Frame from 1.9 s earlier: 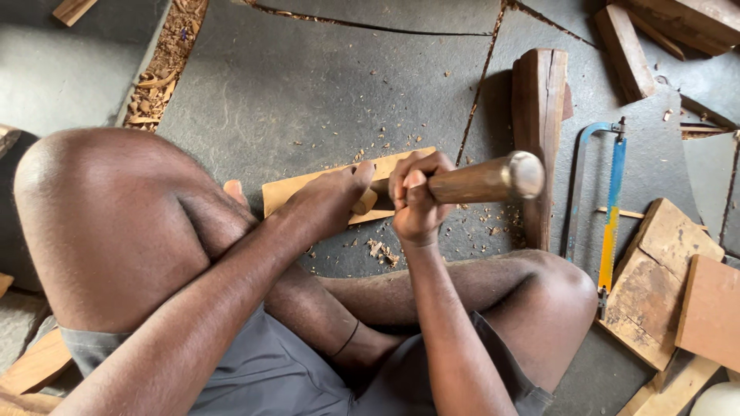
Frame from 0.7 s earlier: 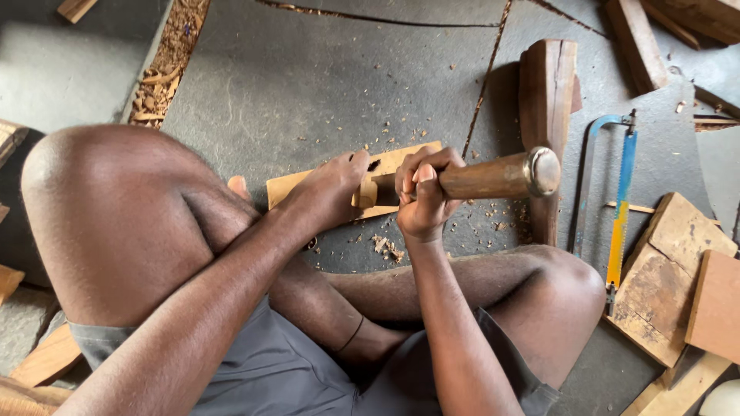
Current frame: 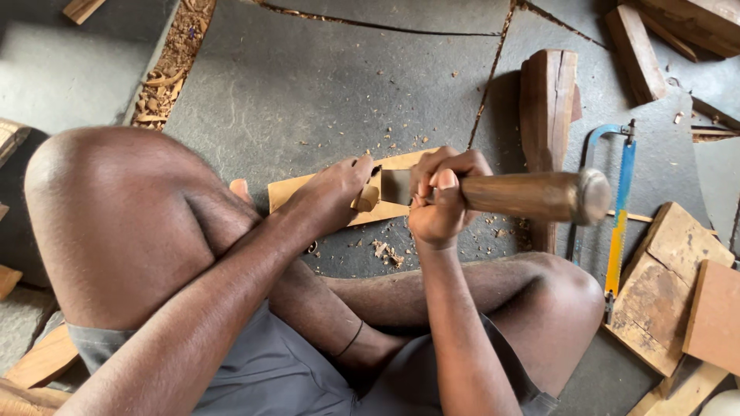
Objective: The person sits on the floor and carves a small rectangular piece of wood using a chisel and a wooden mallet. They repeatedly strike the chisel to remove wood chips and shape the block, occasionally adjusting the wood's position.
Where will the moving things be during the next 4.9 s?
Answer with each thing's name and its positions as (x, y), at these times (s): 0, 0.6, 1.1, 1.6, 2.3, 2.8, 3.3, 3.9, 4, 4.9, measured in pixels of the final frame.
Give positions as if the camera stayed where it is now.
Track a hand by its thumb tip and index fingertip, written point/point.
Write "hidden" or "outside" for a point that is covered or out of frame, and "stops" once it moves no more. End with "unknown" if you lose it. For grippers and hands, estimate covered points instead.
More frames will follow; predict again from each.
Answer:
wooden-handled chisel: (488, 193) (462, 190) (496, 189) (497, 197) (476, 207) (460, 204) (460, 202) (491, 219) (509, 225) (515, 224)
small wooden block: (367, 196) (365, 196) (360, 171) (357, 182) (348, 192) (352, 193) stops
left hand: (355, 202)/(362, 177) (351, 191)/(359, 177) (355, 197)/(354, 159) (383, 164)/(345, 177) (364, 161)/(347, 179) (356, 165)/(344, 171) (357, 165)/(348, 173) (350, 163)/(340, 171) (351, 160)/(341, 166) (351, 166)/(339, 169)
right hand: (443, 174)/(440, 182) (422, 177)/(420, 181) (463, 169)/(458, 183) (459, 177)/(454, 191) (441, 186)/(433, 198) (421, 184)/(415, 195) (418, 180)/(414, 193) (444, 194)/(438, 200) (454, 199)/(448, 207) (456, 196)/(449, 204)

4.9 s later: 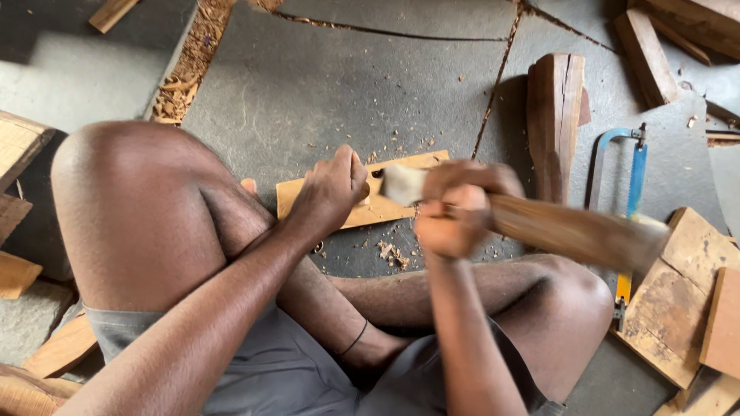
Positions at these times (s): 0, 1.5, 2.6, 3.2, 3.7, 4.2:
wooden-handled chisel: (518, 220) (437, 180) (499, 204) (532, 196) (525, 190) (517, 186)
left hand: (361, 167)/(350, 170) (365, 166)/(355, 185) (374, 147)/(356, 172) (377, 149)/(359, 170) (371, 147)/(354, 170) (370, 145)/(351, 169)
right hand: (460, 192)/(454, 200) (392, 174)/(396, 184) (456, 184)/(448, 199) (484, 167)/(476, 183) (479, 166)/(470, 185) (475, 166)/(465, 186)

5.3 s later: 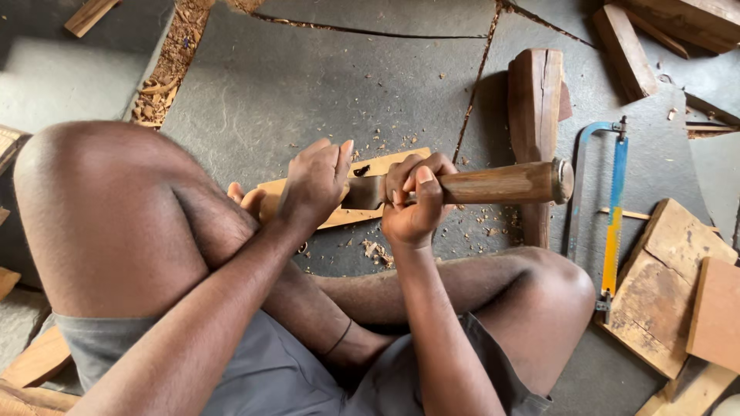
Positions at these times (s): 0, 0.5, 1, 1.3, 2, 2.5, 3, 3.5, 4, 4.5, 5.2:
wooden-handled chisel: (459, 187) (456, 194) (459, 204) (457, 194) (517, 199) (491, 200) (445, 189) (427, 182) (427, 185) (465, 177) (451, 182)
left hand: (351, 148)/(334, 172) (347, 152)/(332, 174) (348, 153)/(331, 179) (345, 148)/(329, 176) (343, 148)/(327, 176) (346, 144)/(329, 170) (339, 138)/(324, 165) (338, 136)/(324, 162) (341, 137)/(330, 170) (356, 123)/(366, 161) (345, 125)/(358, 159)
right hand: (424, 170)/(418, 185) (418, 178)/(406, 181) (421, 185)/(411, 199) (417, 177)/(414, 194) (468, 174)/(456, 189) (451, 180)/(437, 193) (410, 173)/(406, 188) (396, 168)/(392, 183) (390, 175)/(391, 188) (436, 164)/(432, 180) (415, 165)/(417, 181)

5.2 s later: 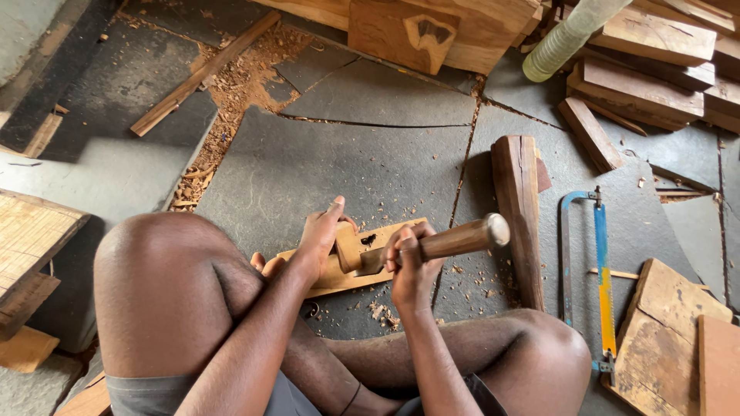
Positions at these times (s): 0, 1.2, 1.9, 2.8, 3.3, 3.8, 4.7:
wooden-handled chisel: (436, 246) (458, 263) (447, 263) (443, 274) (441, 277) (448, 265) (464, 264)
left hand: (341, 198)/(354, 227) (339, 197)/(342, 214) (341, 196)/(345, 219) (342, 198)/(346, 219) (341, 197)/(347, 218) (336, 198)/(343, 215) (341, 191)/(358, 203)
right hand: (403, 232)/(405, 246) (370, 249)/(375, 241) (363, 249)/(368, 242) (359, 253)/(364, 247) (361, 261)/(365, 254) (366, 266)/(369, 256) (376, 244)/(381, 238)

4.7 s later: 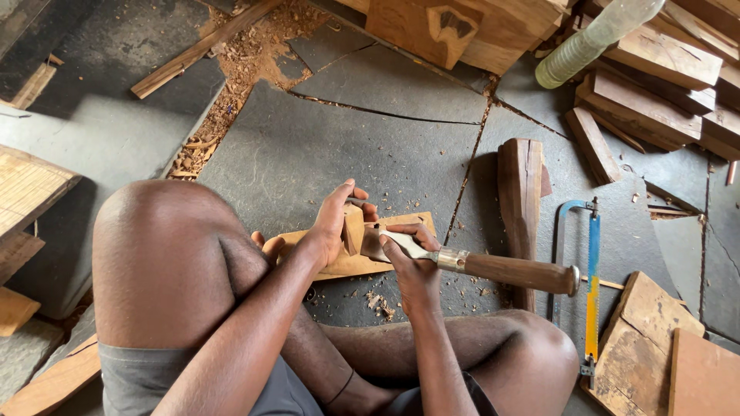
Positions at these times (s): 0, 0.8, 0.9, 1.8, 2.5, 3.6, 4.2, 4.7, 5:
wooden-handled chisel: (469, 263) (484, 227) (475, 214) (475, 223) (477, 227) (475, 230) (474, 226) (463, 236) (478, 244)
small wooden block: (353, 229) (369, 235) (366, 237) (357, 246) (360, 265) (343, 241) (341, 251) (348, 248) (366, 238)
left hand: (350, 181)/(365, 195) (372, 217)/(377, 206) (374, 220)/(377, 209) (350, 256)/(357, 234) (340, 247)/(375, 201) (342, 245)/(341, 218) (338, 255)/(353, 218) (342, 224)/(342, 220) (365, 234)/(378, 203)
right hand: (382, 238)/(388, 232) (429, 231)/(437, 219) (432, 224)/(446, 214) (434, 223)/(445, 218) (436, 224)/(441, 223) (436, 230)/(440, 225) (435, 227)/(441, 220) (423, 236)/(430, 227) (436, 234)/(445, 228)

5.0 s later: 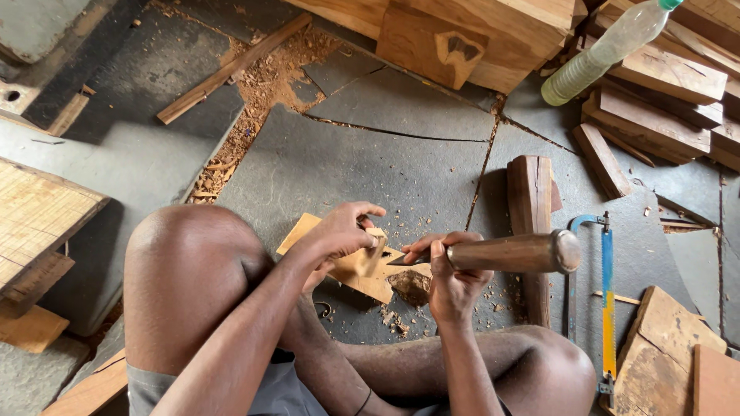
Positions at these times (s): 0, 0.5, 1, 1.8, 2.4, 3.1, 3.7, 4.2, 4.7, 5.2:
wooden-handled chisel: (476, 255) (451, 261) (456, 261) (455, 270) (449, 261) (533, 273) (456, 249) (455, 250) (461, 252) (465, 253)
small wooden block: (370, 251) (385, 256) (384, 254) (384, 259) (382, 258) (382, 261) hidden hidden hidden (382, 254)
left hand: (368, 247)/(381, 217) (400, 235)/(386, 242) (394, 214)/(384, 241) (389, 216)/(382, 231) (382, 215)/(379, 232) (381, 219)/(377, 239) (382, 220)/(380, 236) (380, 219)/(378, 238) (382, 217)/(380, 235) (385, 212)/(379, 238)
right hand: (436, 245)/(444, 240) (409, 249)/(415, 248) (415, 241)/(422, 249) (413, 242)/(420, 258) (409, 236)/(414, 256) (448, 243)/(453, 258) (422, 235)/(428, 251) (406, 230)/(415, 247) (417, 235)/(423, 249) (425, 227)/(430, 245)

